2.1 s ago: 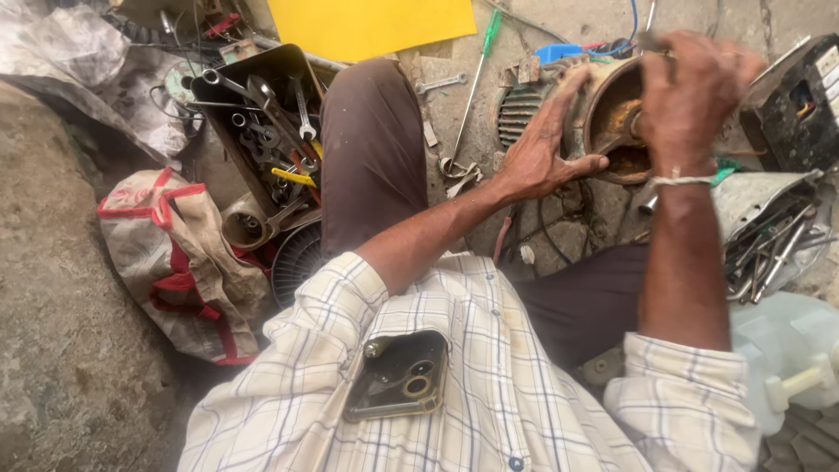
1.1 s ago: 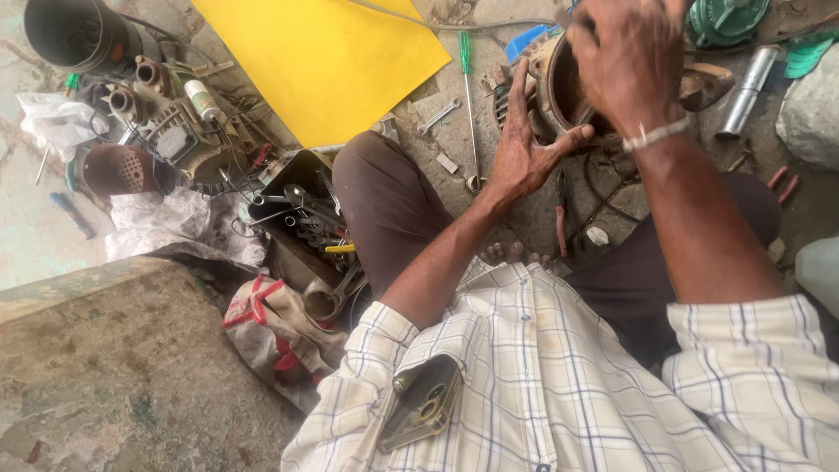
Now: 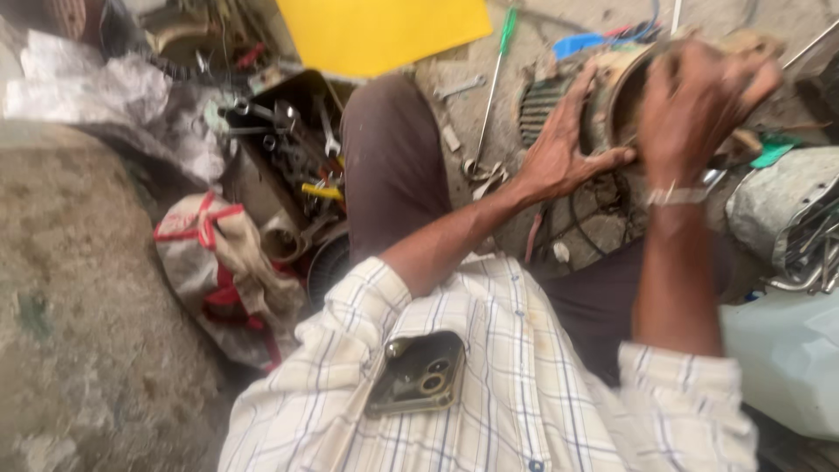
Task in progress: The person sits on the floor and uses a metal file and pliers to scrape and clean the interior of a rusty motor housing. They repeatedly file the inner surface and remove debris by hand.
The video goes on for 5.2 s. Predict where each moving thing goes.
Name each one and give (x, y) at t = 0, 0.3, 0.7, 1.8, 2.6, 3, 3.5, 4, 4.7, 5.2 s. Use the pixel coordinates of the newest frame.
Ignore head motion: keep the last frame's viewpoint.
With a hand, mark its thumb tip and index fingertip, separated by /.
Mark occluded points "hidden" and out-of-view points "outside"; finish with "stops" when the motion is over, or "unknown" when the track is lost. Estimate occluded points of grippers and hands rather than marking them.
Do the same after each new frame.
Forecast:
rusty pump motor housing: (613, 105) (614, 105) (618, 108) (593, 114) (603, 107) (607, 109) (609, 112) (600, 112) (604, 107) (604, 114)
small flat dark metal file: (669, 60) (673, 50) (683, 26) (605, 63) (638, 51) (633, 83) (633, 83) (625, 60) (659, 48) (644, 82)
left hand: (628, 162)/(585, 68) (627, 160)/(581, 68) (630, 165)/(585, 71) (624, 161)/(584, 69) (626, 164)/(580, 76) (626, 163)/(583, 75) (625, 162)/(583, 78) (625, 164)/(581, 83) (623, 163)/(577, 81) (618, 164)/(573, 80)
right hand: (663, 61)/(671, 57) (666, 70)/(674, 68) (670, 58)/(681, 59) (624, 84)/(627, 74) (647, 96)/(650, 76) (640, 103)/(643, 83) (632, 100)/(636, 74) (633, 96)/(632, 76) (646, 68)/(658, 48) (643, 84)/(648, 66)

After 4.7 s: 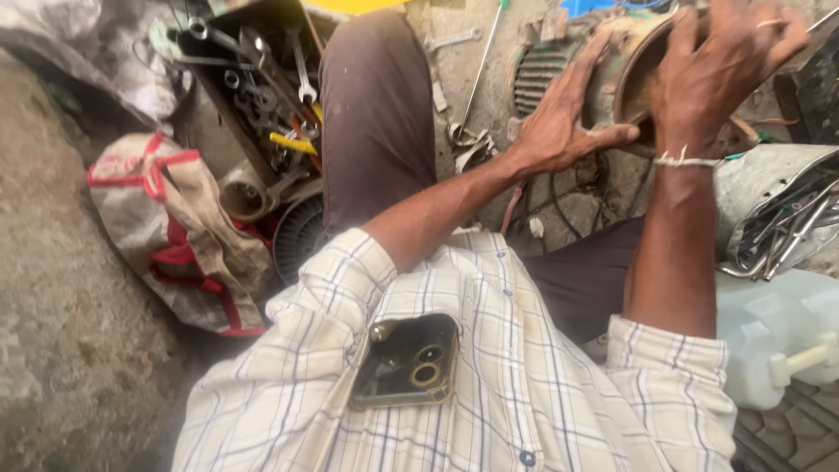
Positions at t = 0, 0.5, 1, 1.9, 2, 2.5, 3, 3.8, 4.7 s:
rusty pump motor housing: (619, 76) (617, 84) (618, 84) (648, 116) stops
small flat dark metal file: (700, 16) (675, 52) (640, 66) (579, 89) (588, 75) hidden hidden hidden (634, 114)
left hand: (632, 141)/(601, 41) (628, 141)/(597, 39) (593, 144)/(546, 60) (573, 99)/(569, 87) (574, 92)/(575, 81) (631, 41)/(649, 28) (577, 79)/(607, 58) (589, 100)/(617, 75) (600, 132)/(611, 113)
right hand: (680, 37)/(699, 15) (673, 55)/(683, 35) unknown

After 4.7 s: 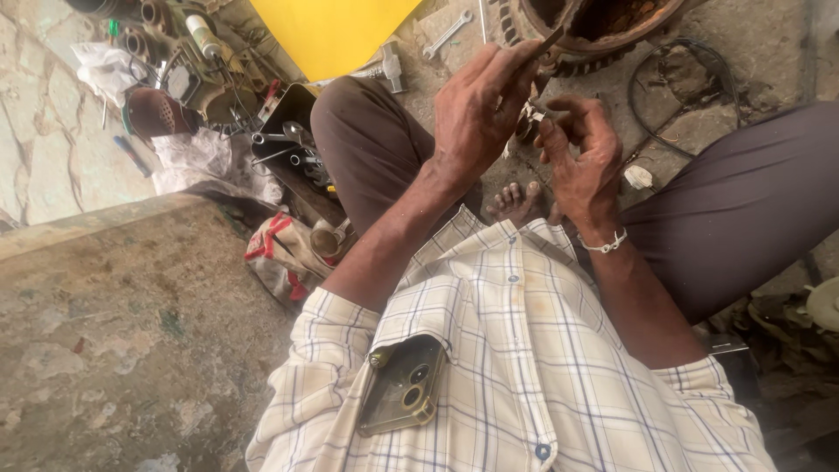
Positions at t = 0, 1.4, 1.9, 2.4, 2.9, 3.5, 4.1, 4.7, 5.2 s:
small flat dark metal file: (556, 34) hidden hidden hidden (514, 117) (529, 131) (528, 121) (527, 113) (522, 122)
pliers with one red grip: (595, 156) (595, 156) (595, 156) (595, 156) (595, 156) (588, 128) (619, 124) (651, 64) (649, 62)
left hand: (525, 77)/(526, 51) (534, 47)/(539, 30) (523, 45)/(530, 19) (513, 19)/outside (500, 137)/(498, 115) (522, 136)/(521, 132) (518, 128)/(517, 126) (516, 122)/(514, 117) (514, 124)/(512, 118)
right hand: (538, 124)/(552, 105) (529, 135)/(534, 117) (533, 138)/(539, 113) (523, 143)/(529, 121) (521, 141)/(527, 124) (575, 127)/(607, 98) (651, 89)/(648, 105) (627, 118)/(653, 98) (651, 107)/(667, 100)

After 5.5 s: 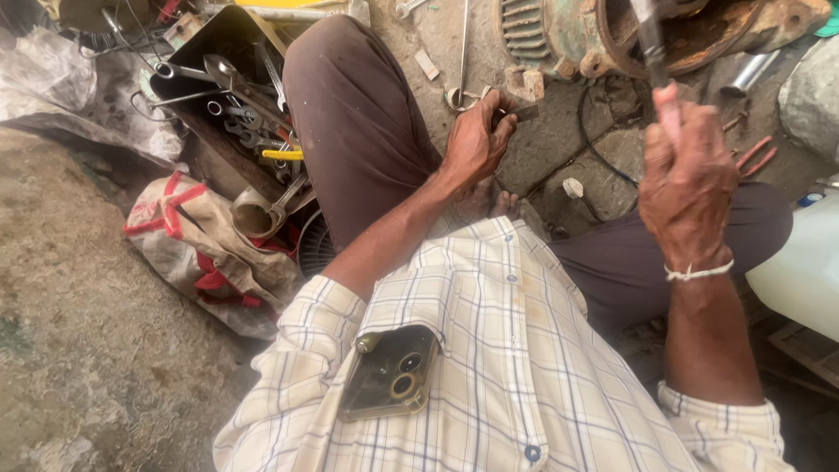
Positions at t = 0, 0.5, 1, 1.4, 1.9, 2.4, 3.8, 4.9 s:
pliers with one red grip: (662, 81) (715, 79) (700, 80) (662, 79) (692, 91) (647, 92) (686, 77) (734, 147)
left hand: (515, 117)/(511, 111) (513, 117)/(509, 110) (512, 118)/(509, 112) (510, 118)/(506, 112) (510, 118)/(506, 110) (508, 117)/(506, 111) (506, 117)/(502, 112) (589, 114)/(629, 60)
right hand: (679, 142)/(680, 128) (693, 131)/(690, 121) (695, 125)/(692, 114) (684, 124)/(675, 109) (671, 138)/(666, 136) (657, 142)/(666, 143) (693, 120)/(673, 119) (721, 171)/(685, 165)

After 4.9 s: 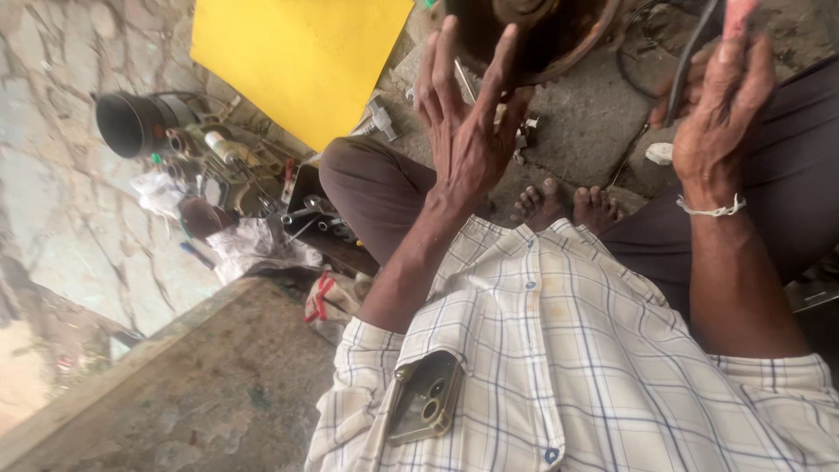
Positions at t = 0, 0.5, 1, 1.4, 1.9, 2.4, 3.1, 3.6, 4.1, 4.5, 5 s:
pliers with one red grip: (724, 26) (704, 36) (693, 44) (686, 45) (677, 45) (684, 43) (674, 48) (675, 44) (670, 35) (661, 10) (660, 2)
left hand: (524, 100)/(504, 50) (532, 124)/(524, 83) (532, 119)/(504, 59) (533, 139)/(514, 88) (527, 133)/(493, 83) (555, 137)/(548, 80) (507, 115)/(499, 52) (506, 125)/(498, 60) (562, 146)/(554, 76) (544, 111)/(488, 14) (582, 84)/outside
right hand: (728, 57)/(699, 66) (725, 58)/(686, 76) (711, 65)/(676, 77) (708, 65)/(672, 81) (698, 65)/(663, 82) (695, 68)/(666, 79) (686, 73)/(658, 86) (683, 70)/(657, 83) (667, 70)/(642, 88) (670, 50)/(637, 37) (670, 41)/(650, 3)

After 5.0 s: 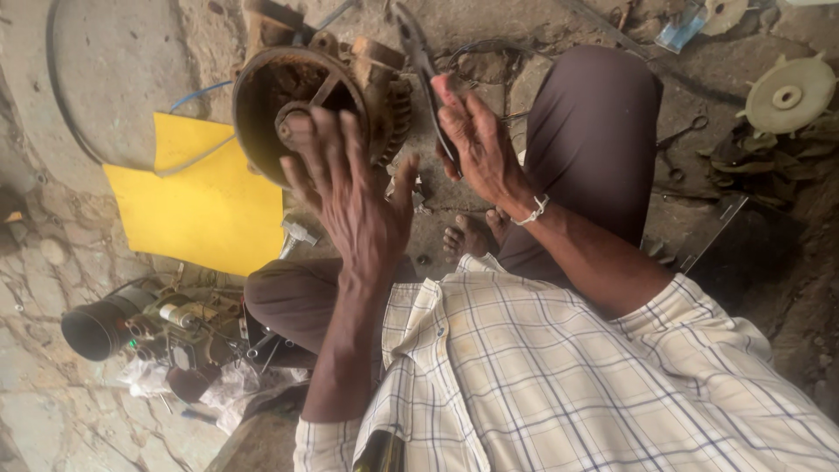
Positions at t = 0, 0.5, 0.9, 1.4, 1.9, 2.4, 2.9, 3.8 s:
rusty pump motor housing: (320, 102) (320, 102) (320, 102) (339, 104) (341, 97) (345, 85) (357, 86) (349, 90)
pliers with one red grip: (434, 81) (430, 74) (431, 75) (440, 65) (448, 61) (445, 65) (445, 58) (402, 88)
left hand: (410, 156)/(342, 114) (443, 156)/(381, 93) (330, 137)/(240, 131) (320, 110)/(277, 88) (308, 117)/(285, 102) (292, 128)/(285, 121) (295, 140)/(288, 135) (300, 129)/(279, 122)
right hand: (448, 108)/(435, 79) (451, 106)/(443, 68) (448, 105)/(433, 72) (452, 92)/(435, 61) (460, 88)/(446, 64) (456, 82)/(444, 60) (451, 71)/(442, 56) (405, 104)/(405, 76)

